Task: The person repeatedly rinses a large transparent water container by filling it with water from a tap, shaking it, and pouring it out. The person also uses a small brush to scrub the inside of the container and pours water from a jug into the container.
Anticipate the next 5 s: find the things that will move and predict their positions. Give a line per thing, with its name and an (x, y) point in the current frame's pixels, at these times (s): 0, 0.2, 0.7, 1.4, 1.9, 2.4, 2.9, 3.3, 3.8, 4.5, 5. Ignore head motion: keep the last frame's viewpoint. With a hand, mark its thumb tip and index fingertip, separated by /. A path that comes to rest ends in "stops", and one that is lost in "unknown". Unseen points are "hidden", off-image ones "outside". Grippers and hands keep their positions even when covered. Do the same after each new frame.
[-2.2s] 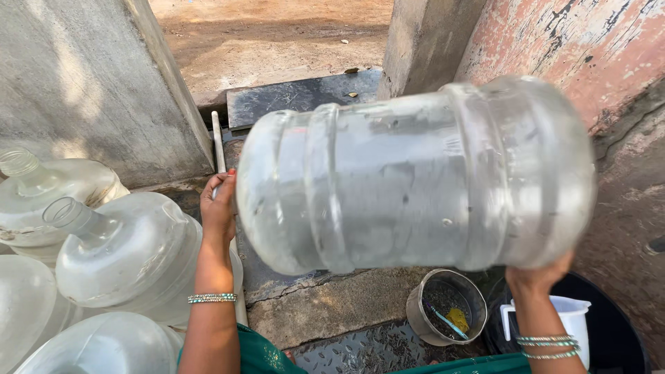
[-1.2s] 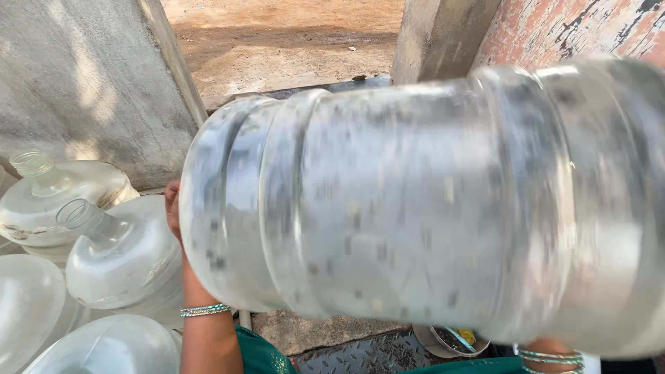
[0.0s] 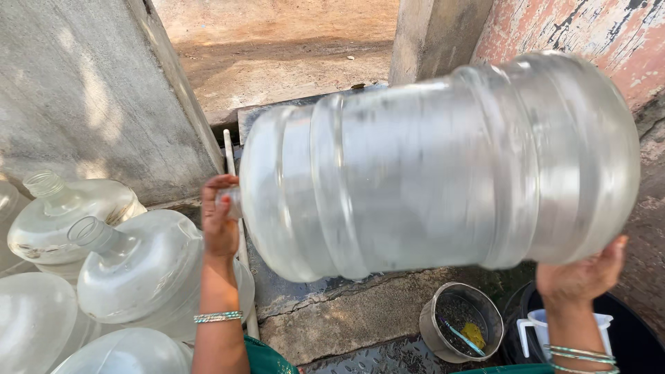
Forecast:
large transparent water container: (431, 175) (421, 199) (368, 289) (440, 183) (367, 276) (392, 164) (388, 199) (369, 287) (424, 179) (371, 281) (411, 167)
left hand: (230, 200)/(228, 187) (240, 191)/(244, 193) (251, 209)/(249, 239) (232, 189)/(234, 187) (237, 204)/(245, 229) (198, 199)/(206, 178) (237, 195)/(247, 192) (254, 215)/(246, 244) (211, 204)/(210, 196) (245, 212)/(245, 234) (217, 213)/(214, 192)
right hand: (598, 235)/(562, 199) (568, 236)/(543, 208) (468, 261)/(468, 281) (569, 225)/(550, 193) (471, 251)/(464, 268) (559, 236)/(538, 209) (540, 222)/(514, 209) (465, 255)/(469, 281) (583, 245)/(558, 205) (473, 247)/(468, 263) (593, 232)/(563, 208)

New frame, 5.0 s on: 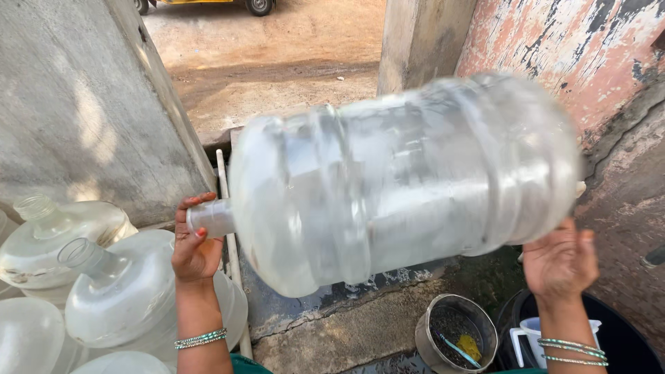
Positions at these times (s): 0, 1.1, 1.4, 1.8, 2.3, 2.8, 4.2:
large transparent water container: (397, 182) (371, 249) (407, 181) (384, 208) (354, 268) (412, 206) (412, 209)
left hand: (207, 229)/(205, 209) (247, 226)/(242, 232) (219, 215)/(210, 202) (232, 203)/(234, 208) (242, 229)/(231, 240) (215, 207)/(217, 209) (207, 211)/(216, 208)
right hand: (571, 242)/(542, 220) (473, 244)/(475, 241) (557, 241)/(526, 209) (518, 236)/(494, 221) (450, 250)/(451, 257) (524, 228)/(508, 202) (543, 257)/(530, 217)

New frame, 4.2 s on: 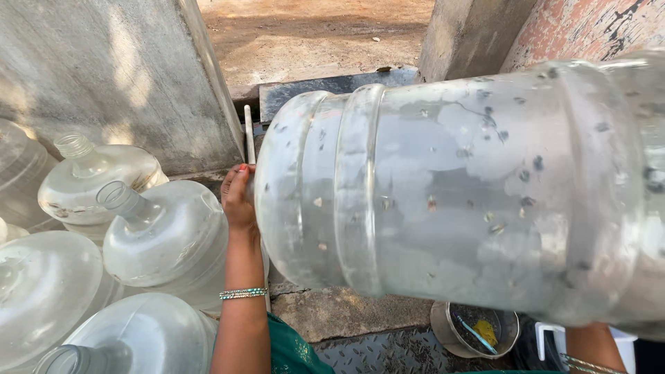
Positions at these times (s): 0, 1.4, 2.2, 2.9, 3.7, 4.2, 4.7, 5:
large transparent water container: (462, 189) (385, 250) (389, 122) (373, 252) (400, 224) (428, 161) (417, 225) (420, 253)
left hand: (241, 170)/(250, 169) (407, 239)/(397, 198) (234, 159)/(215, 152) (300, 197)/(274, 188) (316, 187)/(291, 184) (271, 176)/(268, 152) (315, 194)/(304, 190) (324, 209)/(309, 216)
right hand: (612, 258)/(600, 211) (379, 236)/(400, 208) (607, 108)/(619, 85) (493, 256)/(481, 273) (537, 228)/(515, 250) (628, 208)/(586, 201) (590, 217)/(566, 232) (558, 223)/(546, 245)

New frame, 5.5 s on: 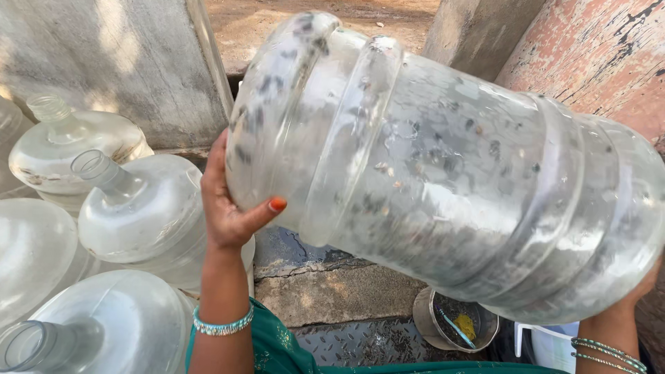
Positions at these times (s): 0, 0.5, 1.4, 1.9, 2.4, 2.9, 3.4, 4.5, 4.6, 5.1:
large transparent water container: (442, 171) (391, 242) (389, 241) (477, 173) (400, 234) (451, 164) (420, 189) (437, 167) (406, 207) (437, 146)
left hand: (279, 201)/(246, 132) (310, 186)/(290, 193) (313, 186)/(283, 188) (275, 190)/(276, 138) (316, 186)/(286, 178) (285, 195)/(274, 142) (307, 195)/(279, 151) (322, 159)/(299, 119) (318, 161)/(295, 151) (251, 163)/(267, 124)
right hand: (657, 223)/(620, 211) (532, 227)/(514, 248) (541, 234)/(514, 261) outside/(651, 228) (552, 239)/(528, 261) (642, 232)/(625, 220) (601, 234)/(559, 235) (604, 218)/(572, 215) (557, 223)/(529, 240) (636, 216)/(612, 200)

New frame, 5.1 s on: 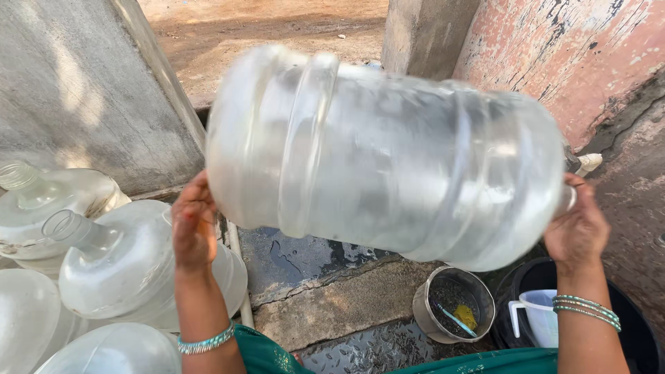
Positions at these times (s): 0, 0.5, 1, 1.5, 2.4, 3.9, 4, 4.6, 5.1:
large transparent water container: (387, 161) (370, 220) (390, 173) (401, 202) (415, 185) (372, 265) (373, 249) (392, 190) (370, 255)
left hand: (204, 211)/(220, 168) (271, 205)/(248, 186) (236, 214)/(220, 169) (288, 207)/(264, 181) (265, 242)/(220, 176) (294, 222)/(262, 230) (290, 219)/(257, 222) (267, 221)/(233, 173) (280, 215)/(253, 217)
right hand: (585, 194)/(561, 183) (529, 205)/(503, 224) (577, 199)/(556, 193) (565, 206)/(532, 224) (595, 203)/(560, 202) (499, 227)/(490, 259) (505, 220)/(494, 244) (576, 201)/(547, 197) (491, 226)/(491, 249)

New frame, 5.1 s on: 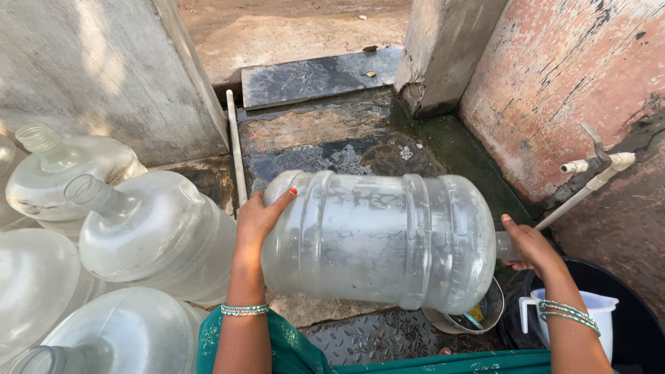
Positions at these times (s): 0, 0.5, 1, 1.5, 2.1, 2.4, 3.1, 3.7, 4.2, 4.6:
large transparent water container: (380, 241) (380, 240) (382, 240) (381, 244) (391, 221) (427, 171) (378, 243) (425, 182) (384, 222) (440, 173)
left hand: (292, 196)/(265, 197) (295, 195)/(266, 198) (296, 195)/(268, 197) (298, 198)/(270, 201) (289, 191)/(257, 173) (263, 223)/(229, 157) (297, 205)/(267, 207) (290, 201)/(257, 156) (295, 195)/(267, 185) (261, 280)/(173, 189)
right hand: (506, 218)/(503, 241) (503, 217)/(503, 241) (502, 219)/(503, 241) (497, 224)/(499, 244) (541, 207)/(524, 222) (634, 208)/(594, 193) (510, 221)/(494, 246) (621, 206)/(571, 201) (530, 210)/(511, 229) (652, 208)/(602, 195)

